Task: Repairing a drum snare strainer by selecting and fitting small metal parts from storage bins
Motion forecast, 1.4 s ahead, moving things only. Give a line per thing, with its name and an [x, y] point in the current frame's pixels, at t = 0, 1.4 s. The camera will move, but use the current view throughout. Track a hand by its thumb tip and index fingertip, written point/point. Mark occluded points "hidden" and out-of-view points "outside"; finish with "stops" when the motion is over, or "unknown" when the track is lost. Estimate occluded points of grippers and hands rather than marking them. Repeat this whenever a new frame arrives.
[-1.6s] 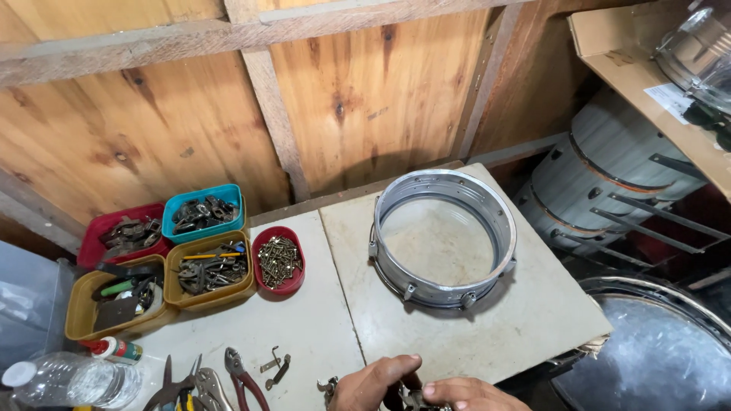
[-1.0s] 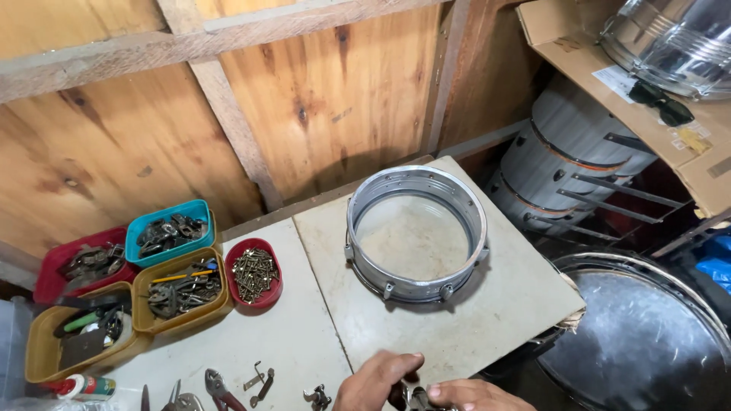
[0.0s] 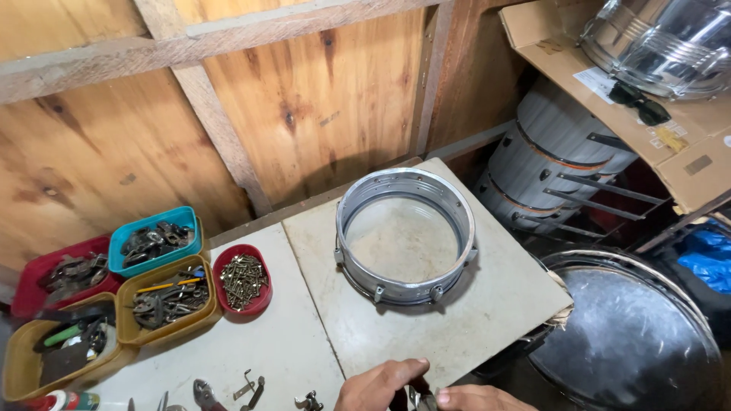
chrome snare strainer with lever: [419, 398] outside
left hand: [416, 392]/[433, 370] [545, 397]/[539, 367]

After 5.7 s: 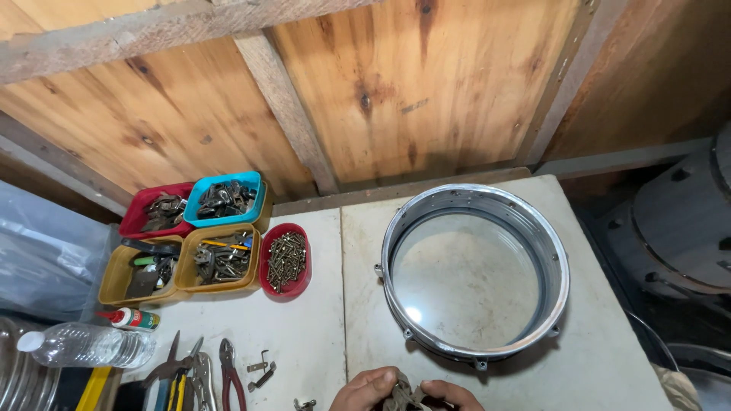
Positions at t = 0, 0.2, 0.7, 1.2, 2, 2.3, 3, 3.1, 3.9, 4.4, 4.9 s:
chrome snare strainer with lever: [403, 398] [407, 391] [389, 365] [360, 383] outside outside [349, 401] stops
left hand: [397, 367]/[385, 394] [390, 376]/[391, 397] [384, 385]/[379, 340] [359, 380]/[362, 356] [349, 394]/[352, 368] [352, 395]/[355, 373] [355, 385]/[359, 363] [356, 384]/[359, 360] [354, 382]/[357, 360] [355, 385]/[357, 361] [354, 389]/[357, 367]
right hand: [434, 401]/[422, 388] outside/[433, 404] [415, 355]/[417, 328] [403, 389]/[408, 379] outside outside outside/[378, 406] outside/[376, 406] outside/[373, 405] stops

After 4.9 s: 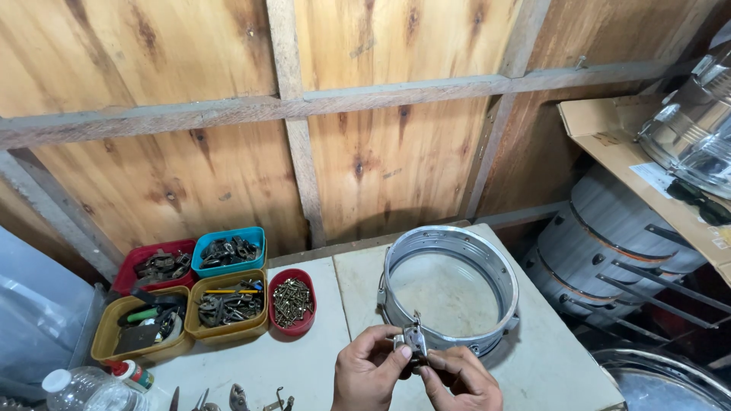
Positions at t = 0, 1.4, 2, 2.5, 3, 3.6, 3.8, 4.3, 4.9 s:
chrome snare strainer with lever: [413, 342] [408, 349] [275, 400] [321, 391] [327, 387] stops
small metal strainer bracket: hidden hidden outside outside outside outside [374, 408] [393, 402] [384, 410]
left hand: [407, 347]/[404, 334] [395, 349]/[394, 336] [269, 410]/[265, 400] [318, 402]/[312, 391] outside outside outside/[369, 404] outside/[389, 403] outside/[388, 394]
right hand: [421, 367]/[426, 354] [412, 385]/[416, 375] outside outside outside outside outside/[388, 401] outside/[400, 391] outside/[389, 404]

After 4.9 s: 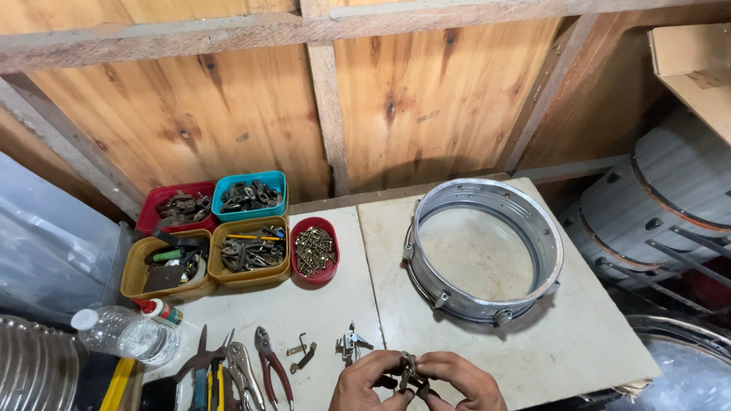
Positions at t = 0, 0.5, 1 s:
left hand: [406, 393]/[415, 359] [414, 398]/[409, 367] [422, 403]/[417, 374]
right hand: [423, 390]/[416, 369] [418, 389]/[427, 354] [433, 369]/[429, 346]

